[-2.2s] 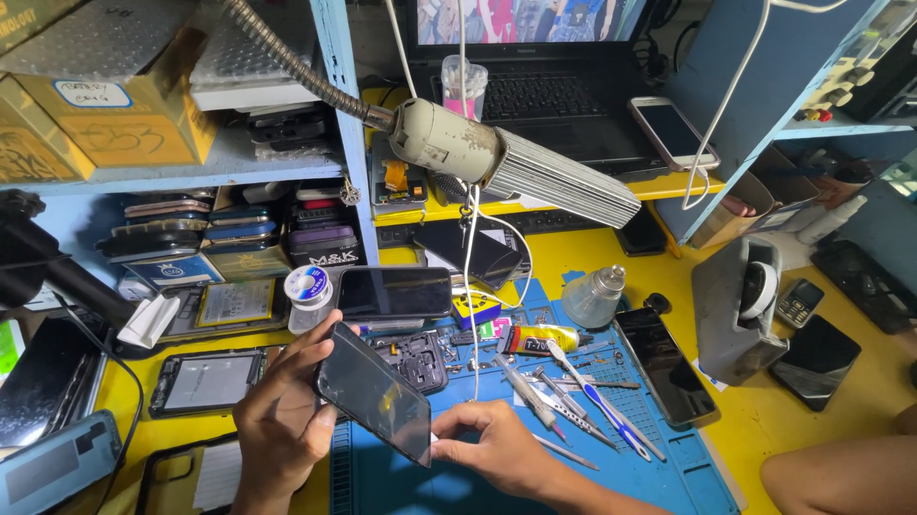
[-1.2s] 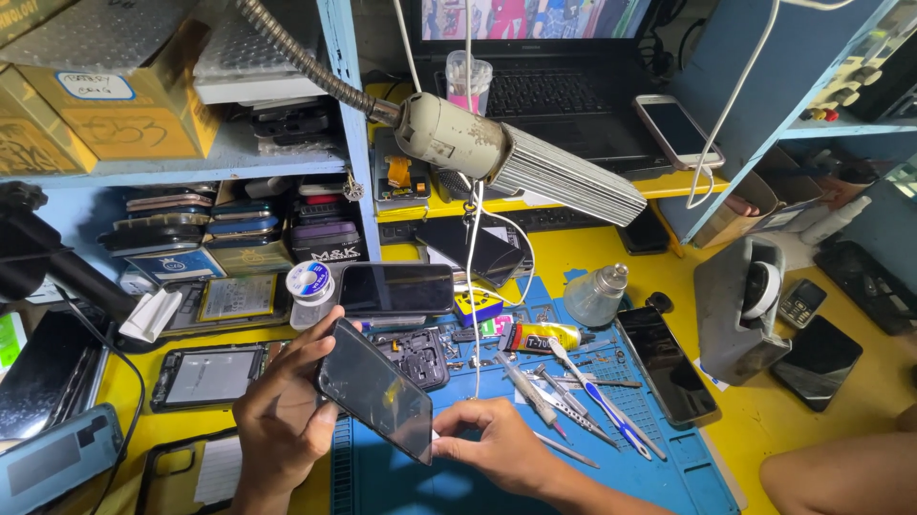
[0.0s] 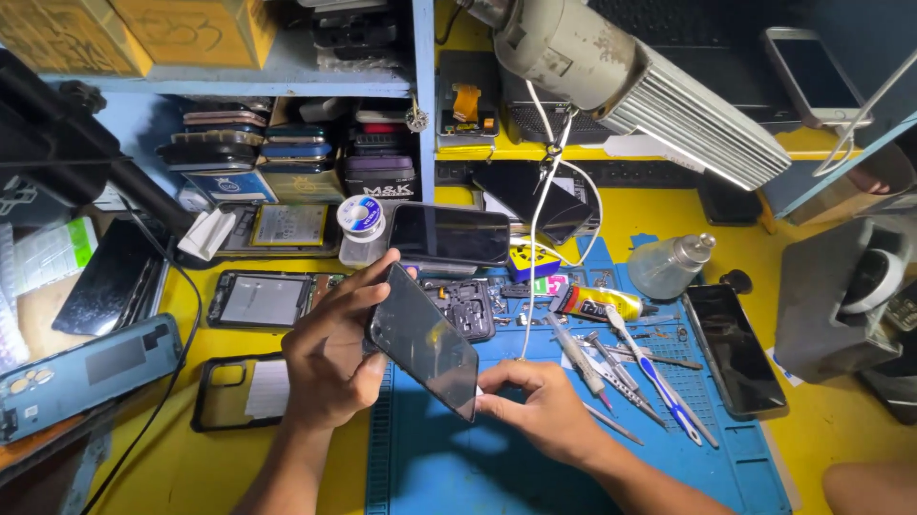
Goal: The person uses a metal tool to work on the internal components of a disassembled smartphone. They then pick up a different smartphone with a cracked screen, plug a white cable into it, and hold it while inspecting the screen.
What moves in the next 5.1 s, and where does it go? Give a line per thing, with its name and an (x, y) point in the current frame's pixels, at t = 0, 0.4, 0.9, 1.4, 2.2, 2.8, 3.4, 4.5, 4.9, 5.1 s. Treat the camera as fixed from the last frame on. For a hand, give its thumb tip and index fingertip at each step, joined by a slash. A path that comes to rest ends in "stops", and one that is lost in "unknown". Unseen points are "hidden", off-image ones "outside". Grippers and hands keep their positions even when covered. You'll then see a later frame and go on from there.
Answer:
black smartphone with cracked screen: (424, 342) (424, 342) (424, 340) (423, 341) (423, 343) (425, 344) (449, 358) stops
left hand: (384, 352)/(385, 293) (385, 351)/(386, 291) (381, 349)/(385, 291) (384, 351)/(385, 292) (382, 354)/(385, 296) (384, 358)/(384, 299) (417, 369)/(416, 315) (412, 370)/(423, 319) (410, 394)/(414, 317) (407, 400)/(415, 316)
right hand: (474, 401)/(473, 392) (474, 402)/(478, 397) (471, 403)/(469, 399) (472, 403)/(473, 397) (472, 402)/(471, 400) (480, 400)/(498, 380) (468, 445)/(481, 346) (465, 456)/(482, 367) (464, 452)/(481, 373) (465, 454)/(479, 374)

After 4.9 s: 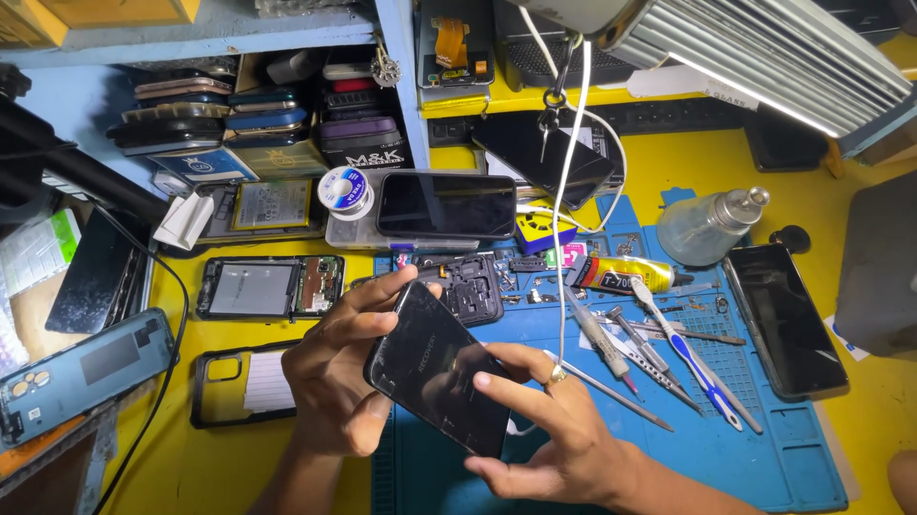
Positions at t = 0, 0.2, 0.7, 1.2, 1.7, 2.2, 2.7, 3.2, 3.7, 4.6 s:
black smartphone with cracked screen: (438, 370) (439, 370) (439, 369) (441, 369) (441, 371) (446, 355) stops
left hand: (383, 426)/(390, 325) (378, 435)/(391, 324) (392, 384)/(391, 322) (396, 388)/(394, 325) (394, 383)/(394, 324) (398, 368)/(402, 304) stops
right hand: (467, 462)/(480, 378) (468, 463)/(479, 376) (468, 463)/(482, 373) (468, 462)/(490, 358) (468, 463)/(493, 363) (470, 446)/(492, 343) stops

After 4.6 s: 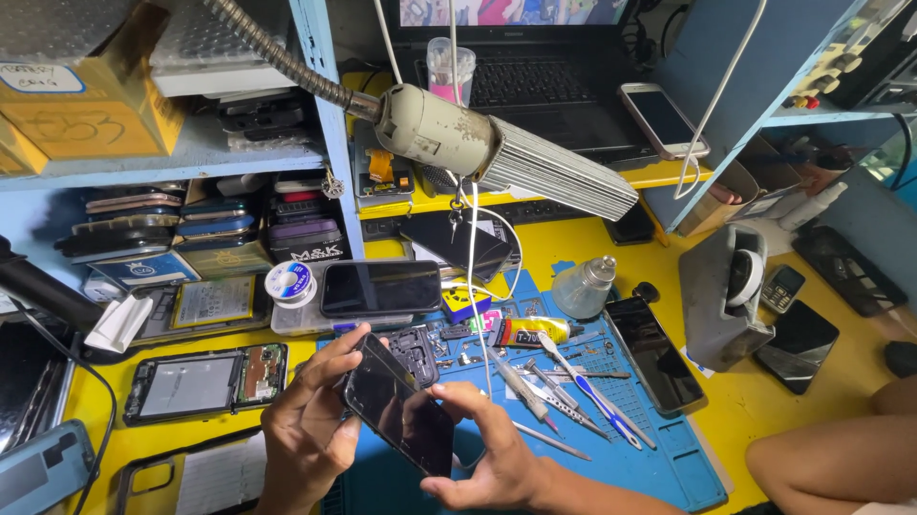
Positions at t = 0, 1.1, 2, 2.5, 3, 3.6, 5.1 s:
left hand: (356, 423)/(360, 362) (359, 420)/(362, 362) (356, 393)/(374, 336) unknown
right hand: (426, 485)/(436, 387) (428, 483)/(440, 389) (478, 477)/(454, 389) unknown

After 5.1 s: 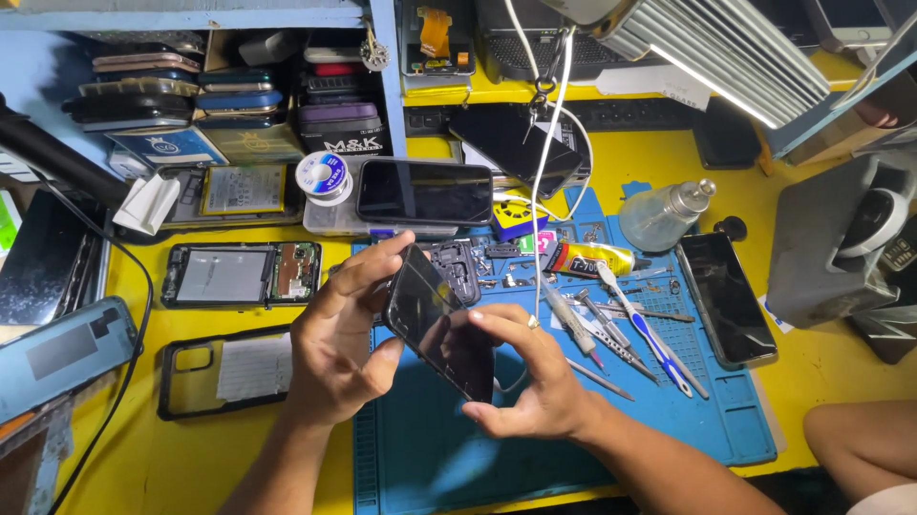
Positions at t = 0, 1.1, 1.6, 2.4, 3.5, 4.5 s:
black smartphone with cracked screen: (441, 325) (420, 310) (418, 318) (426, 311) (446, 320) (447, 321)
left hand: (397, 340)/(398, 268) (376, 299)/(372, 246) (370, 298)/(364, 253) (384, 297)/(377, 246) (395, 322)/(394, 261) (396, 327)/(397, 265)
right hand: (464, 408)/(474, 318) (465, 369)/(455, 302) (459, 367)/(448, 301) (468, 368)/(460, 294) (474, 386)/(464, 303) (474, 390)/(464, 304)

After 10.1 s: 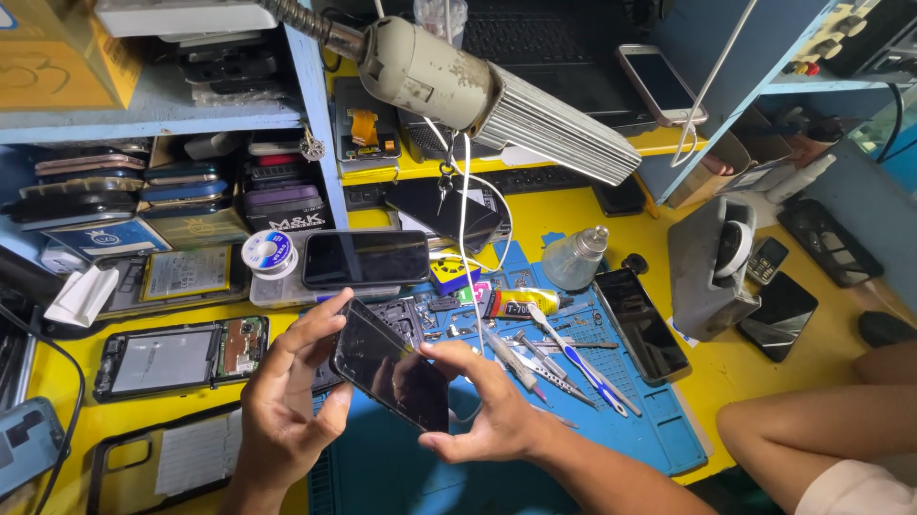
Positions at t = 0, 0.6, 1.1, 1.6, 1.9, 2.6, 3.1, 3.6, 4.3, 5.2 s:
black smartphone with cracked screen: (391, 368) (391, 367) (391, 367) (391, 369) (390, 368) (389, 371) (393, 369) (387, 369) (389, 373) (391, 390)
left hand: (344, 389)/(344, 325) (345, 390)/(346, 325) (344, 390)/(345, 326) (344, 390)/(346, 327) (343, 391)/(344, 326) (341, 393)/(342, 328) (344, 386)/(342, 323) (341, 391)/(340, 327) (343, 401)/(344, 342) (344, 429)/(350, 372)
right hand: (424, 439)/(424, 347) (424, 439)/(423, 349) (424, 439)/(422, 348) (422, 440)/(421, 350) (422, 442)/(421, 350) (422, 442)/(421, 351) (423, 441)/(421, 353) (420, 436)/(421, 350) (421, 448)/(423, 361) (425, 462)/(432, 372)

